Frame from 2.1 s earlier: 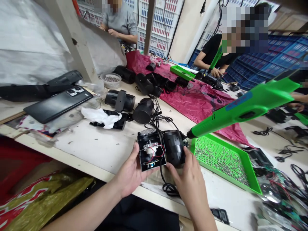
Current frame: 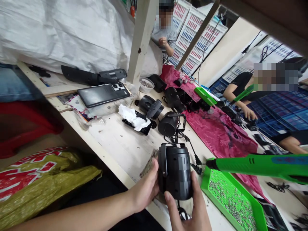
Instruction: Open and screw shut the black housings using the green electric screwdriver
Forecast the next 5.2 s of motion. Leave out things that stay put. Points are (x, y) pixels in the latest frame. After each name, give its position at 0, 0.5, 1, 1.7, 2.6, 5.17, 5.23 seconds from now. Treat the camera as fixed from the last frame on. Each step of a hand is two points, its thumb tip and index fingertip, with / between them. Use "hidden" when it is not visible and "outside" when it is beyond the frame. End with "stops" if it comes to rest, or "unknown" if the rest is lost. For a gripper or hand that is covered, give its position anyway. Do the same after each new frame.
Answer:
black housing half with wired electronics: (161, 175) (158, 174) (159, 175) (161, 174) (167, 169) (177, 186) (178, 188)
black housing cover with bracket: (176, 172) (172, 172) (172, 172) (171, 169) (168, 160) (181, 188) (182, 189)
left hand: (156, 156)/(174, 152) (157, 159)/(168, 149) (166, 170)/(170, 152) (178, 180)/(170, 158) (169, 162)/(171, 162) (186, 202)/(182, 175) (187, 204)/(183, 173)
right hand: (169, 191)/(192, 173) (165, 191)/(188, 173) (166, 194)/(188, 174) (166, 193)/(187, 174) (179, 195)/(184, 187) (181, 160)/(178, 158) (182, 158)/(177, 159)

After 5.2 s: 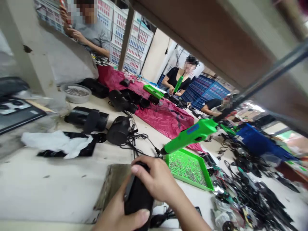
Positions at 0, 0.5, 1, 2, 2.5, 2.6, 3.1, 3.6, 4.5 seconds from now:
black housing half with wired electronics: (135, 198) (138, 188) (121, 181) (135, 200) (144, 198) (145, 197) (132, 199) (132, 201) (137, 201)
black housing cover with bracket: (140, 196) (140, 186) (123, 173) (136, 197) (145, 195) (145, 193) (132, 194) (133, 196) (138, 196)
green electric screwdriver: (190, 136) (190, 136) (190, 136) (190, 136) (190, 136) (190, 136) (190, 136) (209, 157) (216, 184)
left hand: (146, 207)/(143, 176) (143, 197)/(142, 177) (117, 168)/(135, 174) (145, 214)/(135, 173) (155, 212)/(139, 176) (155, 212)/(137, 175) (137, 190)/(131, 170) (136, 189)/(133, 174) (144, 192)/(136, 170)
right hand: (129, 167)/(130, 167) (150, 155)/(143, 146) (152, 199)/(146, 198) (147, 212)/(143, 179) unknown

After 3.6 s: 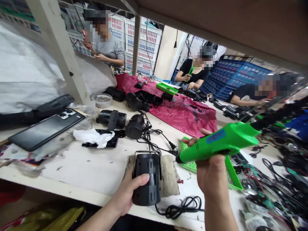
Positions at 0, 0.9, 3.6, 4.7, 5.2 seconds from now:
black housing half with wired electronics: (146, 182) (151, 183) (149, 182) (151, 206) (128, 195)
black housing cover with bracket: (147, 178) (151, 179) (150, 178) (152, 201) (137, 193)
green electric screwdriver: (217, 144) (217, 166) hidden (249, 185) (227, 163)
left hand: (149, 172)/(147, 162) (156, 176)/(150, 159) (154, 175)/(150, 162) (154, 221)/(152, 169) (119, 180)/(149, 177)
right hand: (219, 151)/(199, 131) (242, 174)/(213, 145) unknown

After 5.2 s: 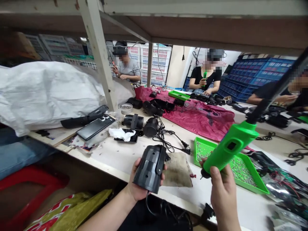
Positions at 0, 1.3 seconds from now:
black housing half with wired electronics: (148, 169) (181, 214)
black housing cover with bracket: (154, 168) (185, 213)
green electric screwdriver: (229, 149) (189, 112)
left hand: (142, 157)/(163, 159) outside/(176, 190)
right hand: (211, 166)/(210, 161) (232, 218)/(206, 193)

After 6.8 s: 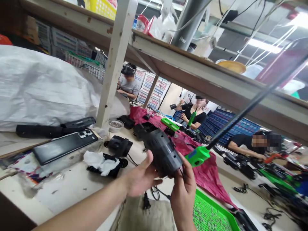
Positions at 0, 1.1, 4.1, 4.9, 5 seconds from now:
green electric screwdriver: (195, 158) (195, 158) (225, 229) outside outside
black cylindrical housing with cord: (163, 153) (144, 209) (145, 230) outside outside
left hand: (153, 151)/(168, 163) (145, 196)/(144, 164) (153, 223)/(144, 193) (162, 230)/(149, 195) outside/(148, 195)
right hand: (180, 168)/(180, 156) outside outside/(231, 212) outside/(222, 221) outside/(221, 223)

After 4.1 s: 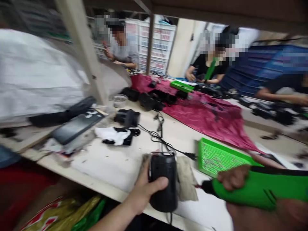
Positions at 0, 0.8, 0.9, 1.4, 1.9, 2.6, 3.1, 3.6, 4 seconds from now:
green electric screwdriver: (265, 189) outside outside (303, 210) hidden hidden (270, 188) (277, 179) (279, 176)
black cylindrical housing with cord: (163, 182) (170, 185) (170, 186) (169, 184) (170, 184) (168, 181) (169, 183) (151, 161) (169, 170)
left hand: (168, 178)/(159, 154) (178, 182)/(164, 156) (177, 183)/(162, 155) (176, 180)/(162, 155) (180, 183)/(164, 155) (176, 178)/(166, 158) (175, 181)/(166, 158) (159, 155)/(149, 144) (171, 165)/(169, 160)
right hand: outside/(277, 169) outside/(259, 180) outside/(256, 181) outside/(248, 172) unknown

